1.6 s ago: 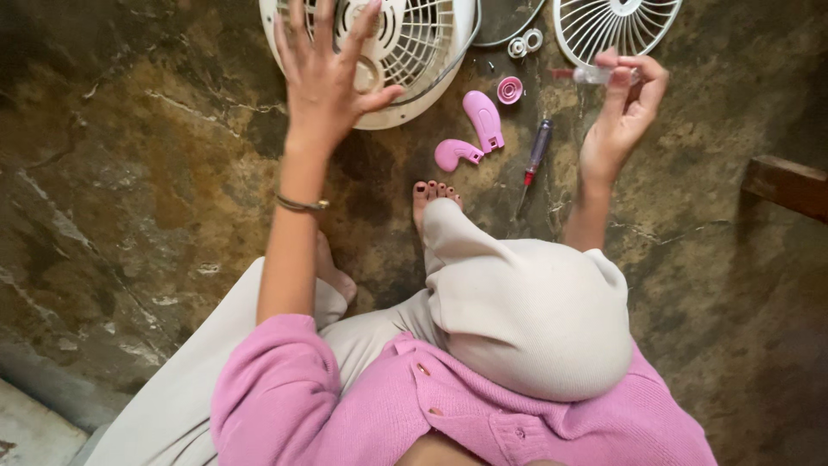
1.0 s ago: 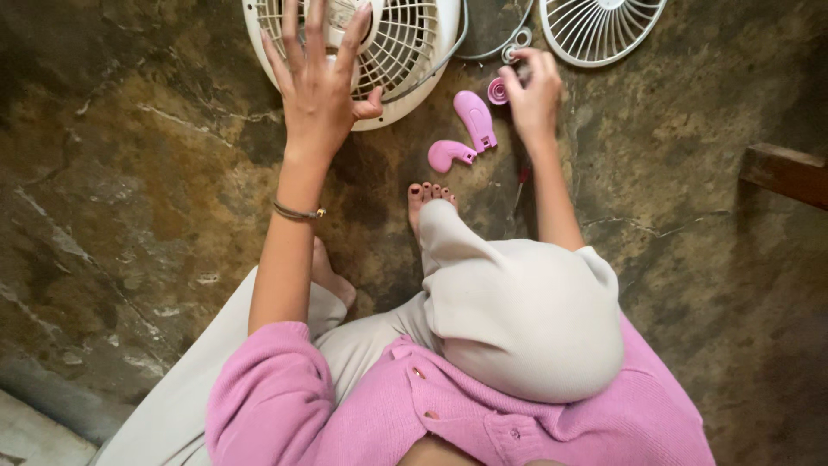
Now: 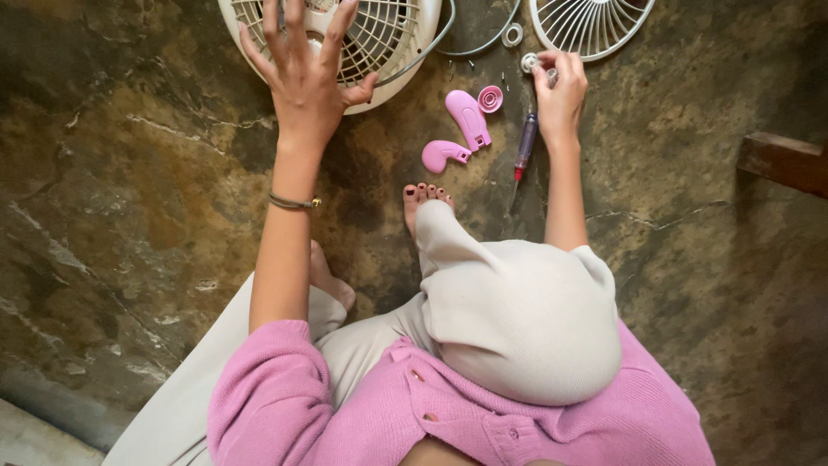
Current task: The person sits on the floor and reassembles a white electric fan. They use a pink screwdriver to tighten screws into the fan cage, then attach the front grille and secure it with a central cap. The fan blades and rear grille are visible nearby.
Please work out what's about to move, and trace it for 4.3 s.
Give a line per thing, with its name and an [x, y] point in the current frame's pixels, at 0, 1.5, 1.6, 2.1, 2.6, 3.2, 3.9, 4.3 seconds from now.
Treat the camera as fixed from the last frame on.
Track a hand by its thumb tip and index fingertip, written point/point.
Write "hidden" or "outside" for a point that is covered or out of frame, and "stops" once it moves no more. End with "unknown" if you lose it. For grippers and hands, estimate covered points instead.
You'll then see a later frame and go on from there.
clear-handled screwdriver with red shaft: [550, 78] [535, 75] [531, 74] [494, 74] [512, 93] [533, 91] [538, 93] [527, 96]
small white round plastic nut: [529, 62] [511, 55] stops
right hand: [535, 68]/[541, 57] [496, 57]/[509, 53] [496, 59]/[508, 56] [487, 72]/[485, 56] [476, 76]/[474, 61] [485, 74]/[469, 55] [498, 72]/[476, 49] [520, 90]/[511, 77]

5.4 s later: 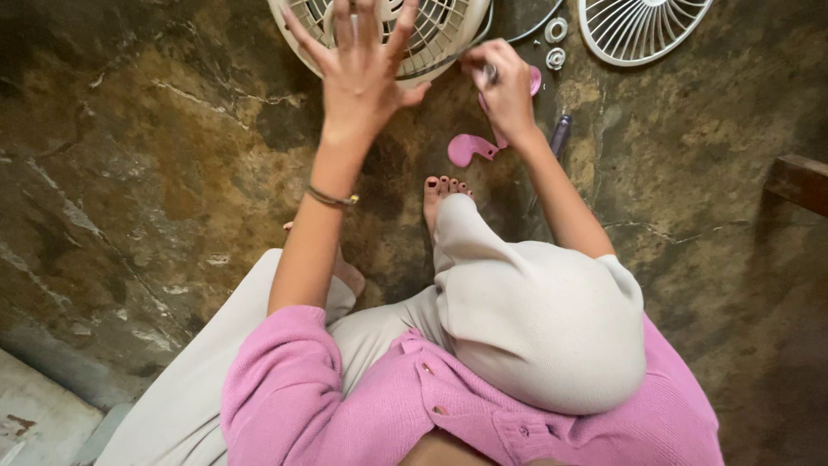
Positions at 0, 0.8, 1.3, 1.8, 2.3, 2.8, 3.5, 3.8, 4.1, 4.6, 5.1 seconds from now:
clear-handled screwdriver with red shaft: [490, 74] [513, 61] [507, 59] [487, 62] [483, 63] [479, 63] [475, 60] [475, 67] [476, 74] [492, 74] [489, 72]
left hand: [416, 81]/outside [418, 75]/[411, 0] [413, 72]/[408, 2] [415, 73]/[409, 0] [415, 74]/[411, 1] [418, 69]/outside [419, 71]/outside [422, 68]/[424, 4] [417, 69]/[424, 7] [424, 73]/[439, 7] [422, 71]/[436, 9]
right hand: [471, 68]/[470, 56] [486, 71]/[504, 45] [517, 66]/[527, 42] [493, 71]/[498, 48] [452, 81]/[453, 49] [485, 82]/[486, 37] [470, 67]/[479, 36] [485, 89]/[461, 54] [475, 89]/[476, 61] [481, 93]/[514, 34] [475, 69]/[514, 76]

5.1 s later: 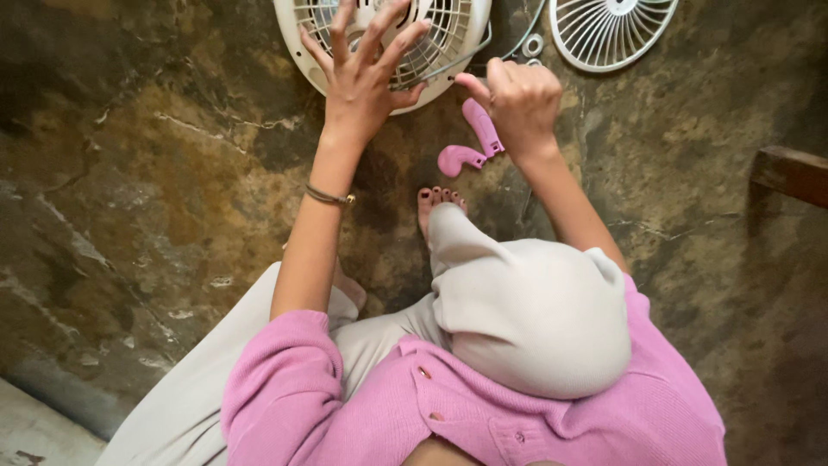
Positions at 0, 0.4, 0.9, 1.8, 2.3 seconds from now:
clear-handled screwdriver with red shaft: [476, 80] [468, 82] [471, 79] [485, 80] [518, 81]
right hand: [463, 78]/[500, 82] [483, 94]/[467, 74] [452, 83]/[498, 77] [480, 67]/[528, 83] [523, 96]/[540, 75]

